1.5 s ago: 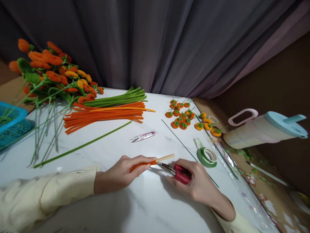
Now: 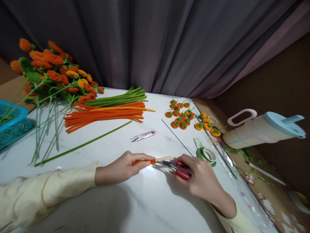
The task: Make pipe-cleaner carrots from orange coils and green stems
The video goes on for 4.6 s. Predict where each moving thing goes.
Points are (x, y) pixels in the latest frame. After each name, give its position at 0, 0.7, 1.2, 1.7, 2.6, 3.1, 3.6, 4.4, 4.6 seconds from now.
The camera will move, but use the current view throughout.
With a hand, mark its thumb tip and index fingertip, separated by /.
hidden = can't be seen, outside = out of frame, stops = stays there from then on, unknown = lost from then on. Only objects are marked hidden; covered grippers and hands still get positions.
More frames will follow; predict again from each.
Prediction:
red-handled pliers: (176, 168) (175, 169) (175, 169) (174, 168) (174, 167) (173, 165) (173, 164) (179, 161) (190, 161)
right hand: (177, 172)/(179, 169) (176, 172)/(177, 170) (178, 171)/(179, 169) (179, 168)/(180, 170) (173, 170)/(176, 168) (180, 168)/(177, 167) (180, 165)/(174, 164) (185, 163)/(180, 162) (197, 163)/(191, 161)

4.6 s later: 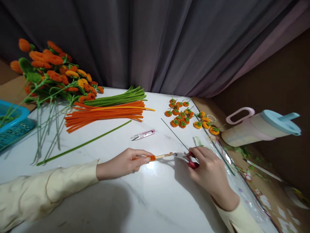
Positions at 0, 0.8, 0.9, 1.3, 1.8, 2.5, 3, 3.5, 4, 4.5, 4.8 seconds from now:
red-handled pliers: (189, 159) (275, 194) (289, 200) (183, 166) (176, 165) (175, 165) (175, 165) (175, 164) stops

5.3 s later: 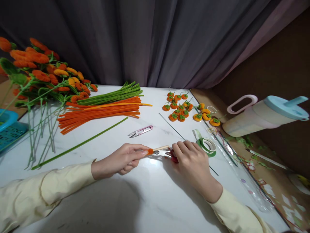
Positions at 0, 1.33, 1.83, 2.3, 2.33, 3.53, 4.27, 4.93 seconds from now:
wooden stick: (151, 151) (152, 150) (153, 152) (154, 161) (155, 162) (140, 206) hidden (92, 148)
orange pipe-cleaner coil: (148, 151) (149, 151) (149, 153) (147, 161) (148, 162) (140, 206) hidden (100, 169)
left hand: (149, 151)/(152, 153) (149, 151)/(153, 152) (149, 154)/(153, 154) (147, 160)/(148, 162) (147, 160)/(149, 163) unknown
right hand: (173, 151)/(175, 155) (179, 152)/(178, 153) (179, 153)/(177, 155) unknown

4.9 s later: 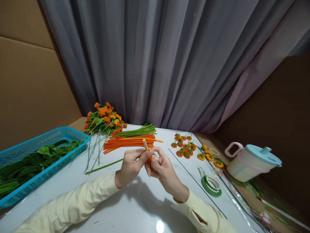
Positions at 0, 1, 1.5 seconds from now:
wooden stick: (148, 152) (145, 181) (140, 175)
orange pipe-cleaner coil: (150, 160) (151, 169) (148, 168)
left hand: (150, 151)/(154, 158) (160, 156)/(157, 168) (161, 157)/(159, 167)
right hand: (153, 155)/(151, 155) (150, 141)/(151, 138) (153, 153)/(150, 140)

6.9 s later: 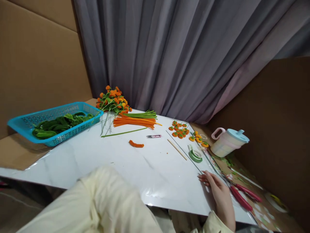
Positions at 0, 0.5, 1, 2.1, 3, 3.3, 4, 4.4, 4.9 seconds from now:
orange pipe-cleaner coil: (136, 145) (141, 146) hidden (147, 130) (149, 134) (152, 133) (152, 133) (154, 135) (153, 138)
long green pipe cleaner: (124, 133) (124, 133) (119, 132) (159, 151) (158, 149) (158, 149) (157, 150) stops
right hand: (205, 173)/(201, 174) (171, 154)/(168, 154) (116, 131)/(113, 134) (154, 136)/(154, 143) (154, 135)/(154, 142) (156, 135)/(155, 141) (155, 134)/(156, 141) (156, 134)/(156, 140) (155, 135)/(154, 143)

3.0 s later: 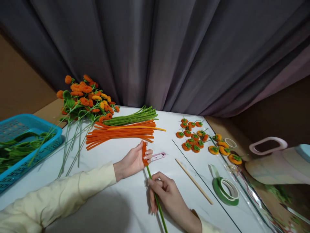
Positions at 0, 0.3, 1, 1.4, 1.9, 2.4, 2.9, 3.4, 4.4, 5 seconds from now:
orange pipe-cleaner coil: (144, 154) (148, 153) (148, 155) (151, 159) (150, 163) (148, 156) (148, 159) (149, 162) (150, 161) (149, 159)
long green pipe cleaner: (158, 202) (159, 202) (157, 206) (157, 208) (158, 208) (154, 207) (155, 209) (151, 209) stops
left hand: (145, 141)/(148, 145) (148, 142)/(153, 149) (152, 148)/(149, 152) (154, 150)/(151, 155) (152, 147)/(150, 158) (145, 139)/(147, 153) (148, 139)/(149, 145) (150, 142)/(149, 149) (152, 144)/(152, 149) (150, 143)/(151, 148)
right hand: (149, 177)/(151, 186) (152, 175)/(153, 183) (152, 174)/(154, 184) (152, 173)/(153, 181) (150, 175)/(150, 188) (149, 179)/(147, 192) (149, 178)/(148, 191) (146, 181)/(145, 194) (148, 179)/(146, 192) (145, 182)/(144, 196)

